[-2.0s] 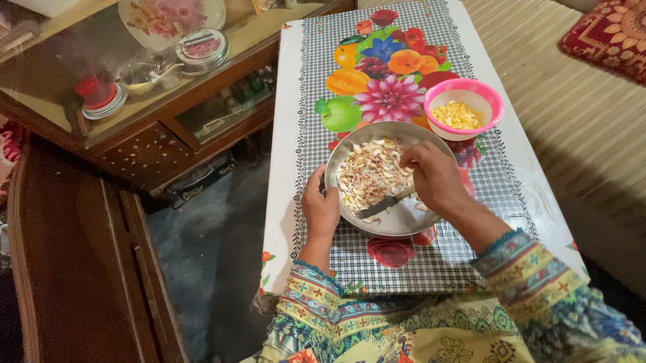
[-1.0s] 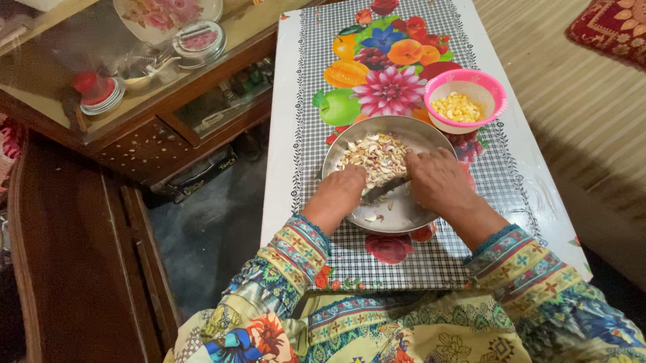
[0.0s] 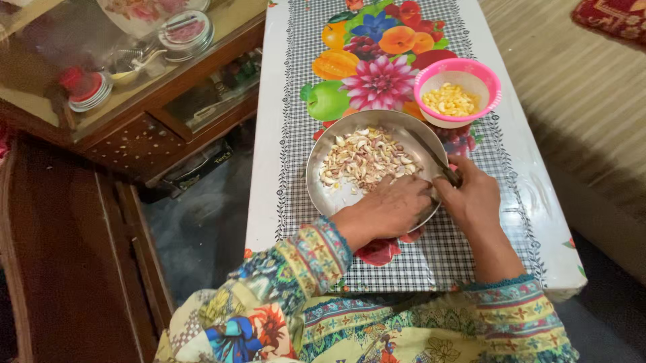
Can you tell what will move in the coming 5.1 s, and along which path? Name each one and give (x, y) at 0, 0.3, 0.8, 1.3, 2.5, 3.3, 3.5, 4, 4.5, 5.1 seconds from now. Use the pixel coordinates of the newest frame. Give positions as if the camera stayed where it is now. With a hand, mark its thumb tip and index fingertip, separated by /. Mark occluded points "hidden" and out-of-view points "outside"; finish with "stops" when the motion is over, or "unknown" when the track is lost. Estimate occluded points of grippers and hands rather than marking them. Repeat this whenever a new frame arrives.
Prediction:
dark-bladed kitchen knife: (437, 159) (439, 165) (444, 171) (442, 169) (441, 172) (471, 144) (466, 109) (487, 138) (384, 149) (410, 140)
pink plastic strainer basket: (456, 92) (456, 92) (456, 92) (456, 92) (456, 92) (456, 92) (451, 93) (469, 124) (467, 119) (467, 119)
handful of unpeeled garlic cloves: hidden hidden hidden hidden hidden (338, 154) (341, 163) (355, 174) (368, 178) (373, 183)
left hand: (419, 212)/(424, 204) (399, 184)/(404, 177) (376, 204)/(388, 195) (421, 206)/(434, 201) (365, 181)/(373, 155) (331, 142)/(338, 143) (337, 140)/(342, 148) (352, 154)/(365, 145) (366, 167)/(378, 151) (378, 156)/(382, 155)
right hand: (437, 179)/(447, 156) (441, 182)/(450, 160) (442, 183)/(449, 159) (444, 183)/(449, 159) (440, 185)/(447, 160) (454, 159)/(462, 144) (456, 136)/(470, 112) (484, 173)/(499, 139) (379, 163)/(387, 151) (393, 160)/(400, 163)

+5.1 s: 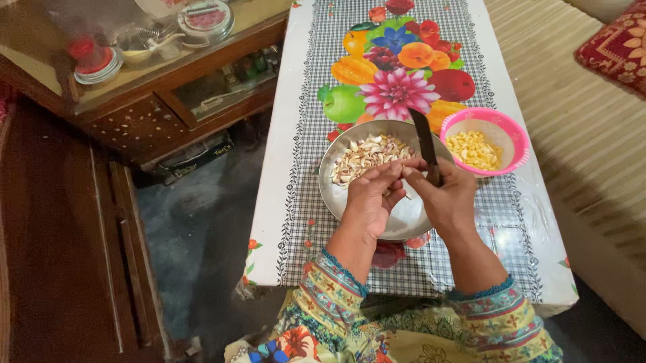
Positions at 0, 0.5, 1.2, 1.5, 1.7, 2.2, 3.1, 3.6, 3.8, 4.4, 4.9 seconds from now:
dark-bladed kitchen knife: (429, 153) (418, 156) (407, 153) (404, 153) (404, 154) (414, 158) (423, 154) (433, 154) (431, 156) (428, 161) (427, 159)
handful of unpeeled garlic cloves: (388, 191) hidden hidden hidden hidden hidden hidden hidden (371, 172) stops
garlic clove: (403, 169) (392, 153) (395, 154) (394, 157) (394, 158) (404, 162) (390, 154) (408, 158) (405, 161) (402, 166) (402, 169)
left hand: (395, 165)/(399, 165) (387, 153)/(392, 155) (389, 151)/(393, 154) (388, 153)/(389, 159) (388, 153)/(390, 160) (397, 159)/(400, 162) (382, 154)/(390, 155) (387, 155)/(391, 152) (400, 164)/(399, 160) (396, 172)/(398, 169) (399, 173)/(396, 174)
right hand: (409, 171)/(415, 174) (432, 163)/(422, 156) (399, 163)/(403, 167) (399, 166)/(404, 171) (400, 166)/(409, 173) (405, 167)/(419, 172) (402, 173)/(409, 153) (410, 161)/(410, 155) (409, 164)/(409, 156) (407, 170)/(405, 158) (408, 171)/(406, 163)

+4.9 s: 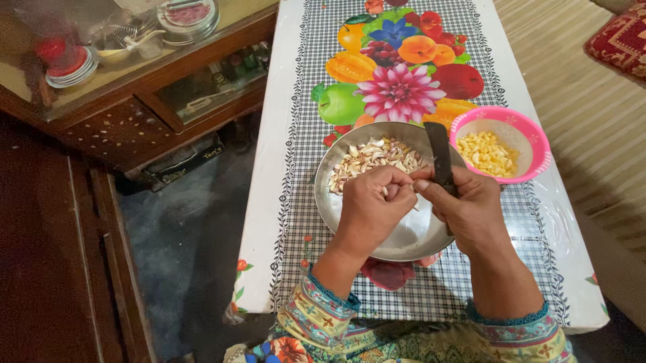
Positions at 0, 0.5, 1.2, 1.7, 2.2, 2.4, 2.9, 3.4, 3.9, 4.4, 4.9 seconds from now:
dark-bladed kitchen knife: (443, 171) (452, 170) (454, 176) (460, 173) (456, 177) (451, 183) (447, 188) (466, 179) (473, 179) (477, 189) (470, 205)
handful of unpeeled garlic cloves: (385, 191) (383, 191) (382, 190) (378, 189) (379, 191) (380, 192) (382, 195) (384, 197) (385, 199) (391, 204) (391, 200)
garlic clove: (415, 184) (417, 180) (418, 185) (418, 184) (417, 188) (416, 190) (414, 195) (425, 191) (427, 191) (432, 201) (427, 196)
left hand: (413, 189)/(409, 190) (413, 185)/(414, 179) (409, 190)/(411, 187) (405, 183)/(406, 181) (407, 194)/(410, 184) (411, 195)/(410, 188) (408, 197)/(409, 193) (397, 191)/(399, 194) (422, 196)/(425, 195) (424, 200)/(427, 201) (421, 199)/(424, 200)
right hand: (421, 184)/(418, 175) (423, 183)/(424, 173) (428, 187)/(424, 177) (431, 187)/(431, 178) (423, 190)/(427, 178) (419, 195)/(421, 183) (418, 201)/(417, 188) (434, 196)/(439, 188) (434, 199)/(437, 181) (436, 208)/(435, 195) (431, 207)/(436, 192)

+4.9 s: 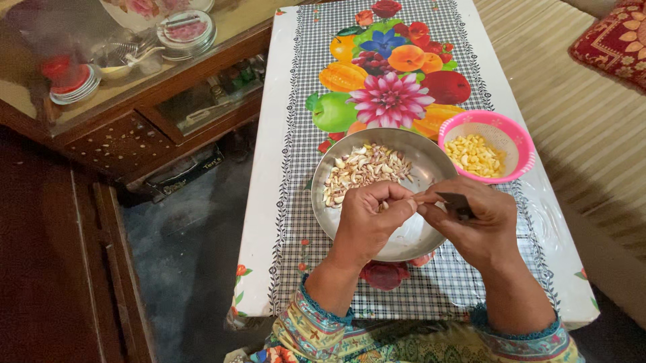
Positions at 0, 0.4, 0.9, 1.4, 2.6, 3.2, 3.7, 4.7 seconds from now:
dark-bladed kitchen knife: (459, 208) (470, 192) (463, 193) (470, 187) (461, 195) (455, 197) (459, 190) (465, 188)
garlic clove: (418, 200) (422, 196) (414, 200) (422, 193) (415, 193) (410, 196) (409, 191) (415, 184)
left hand: (412, 203)/(415, 204) (409, 200)/(416, 197) (405, 189)/(411, 200) (413, 198)/(413, 193) (409, 191)/(410, 193) (403, 192)/(406, 195) (401, 191)/(407, 188) (408, 188)/(410, 186)
right hand: (422, 210)/(426, 196) (427, 205)/(429, 194) (421, 208)/(423, 197) (428, 201)/(431, 188) (421, 203)/(424, 191) (418, 205)/(421, 193) (417, 201)/(421, 190) (420, 191)/(427, 182)

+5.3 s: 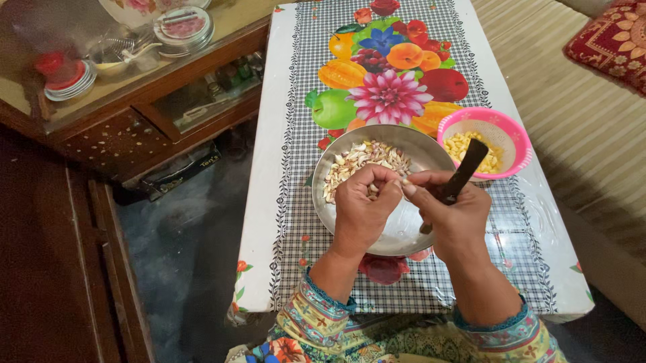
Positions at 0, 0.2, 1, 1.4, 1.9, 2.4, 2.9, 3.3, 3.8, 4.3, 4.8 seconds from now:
dark-bladed kitchen knife: (455, 184) (461, 179) (427, 179) (416, 182) (457, 162) (416, 170) (423, 179) (423, 183) (426, 183) (408, 200) (428, 172)
handful of unpeeled garlic cloves: (372, 189) (367, 187) (387, 187) (389, 189) hidden hidden hidden hidden hidden hidden hidden
garlic clove: hidden hidden hidden hidden (410, 166) (405, 173) (411, 184) (412, 189) (414, 189) (404, 176) (392, 170)
left hand: (397, 184)/(399, 183) (390, 183)/(393, 184) (354, 155)/(396, 148) (353, 165)/(394, 153) (402, 175)/(408, 167) (396, 176)/(403, 172) (402, 184)/(407, 186) (405, 188)/(404, 189) (403, 190)/(407, 188) (392, 178)/(402, 178) (385, 172)/(388, 169)
right hand: (410, 188)/(416, 179) (423, 182)/(423, 175) (409, 192)/(415, 177) (399, 195)/(408, 180) (423, 165)/(422, 163) (430, 174)/(418, 175) (412, 194)/(420, 188) (414, 197)/(428, 197) (418, 196)/(430, 192) (405, 211)/(418, 202) (405, 185)/(413, 174)

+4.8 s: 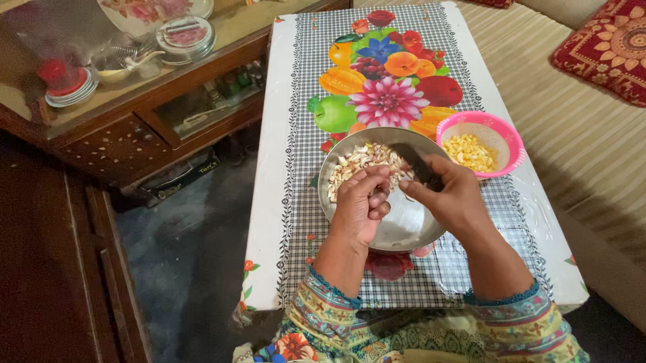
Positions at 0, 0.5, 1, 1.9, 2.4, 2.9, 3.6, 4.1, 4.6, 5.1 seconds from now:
dark-bladed kitchen knife: (423, 171) (440, 169) (440, 149) (503, 180) (481, 187) (447, 205) (444, 205) (472, 192) (464, 196) (462, 196)
garlic clove: (390, 170) (406, 175) (416, 162) hidden hidden hidden hidden hidden hidden hidden
garlic clove: hidden hidden hidden hidden (424, 166) (421, 205) (417, 197) (427, 195) stops
left hand: (382, 172)/(385, 170) (397, 175)/(402, 177) (382, 168)/(385, 172) (407, 176)/(406, 176) (420, 170)/(417, 164) (419, 211)/(422, 199) (411, 196)/(411, 198) (419, 201)/(422, 196) stops
right hand: (402, 184)/(409, 174) (412, 177)/(414, 171) (419, 164)/(422, 153) (484, 182)/(478, 175) (456, 188)/(448, 186) (427, 206)/(419, 206) (422, 208)/(426, 192) (434, 199)/(435, 192) (426, 205)/(427, 197) (431, 203)/(431, 195)

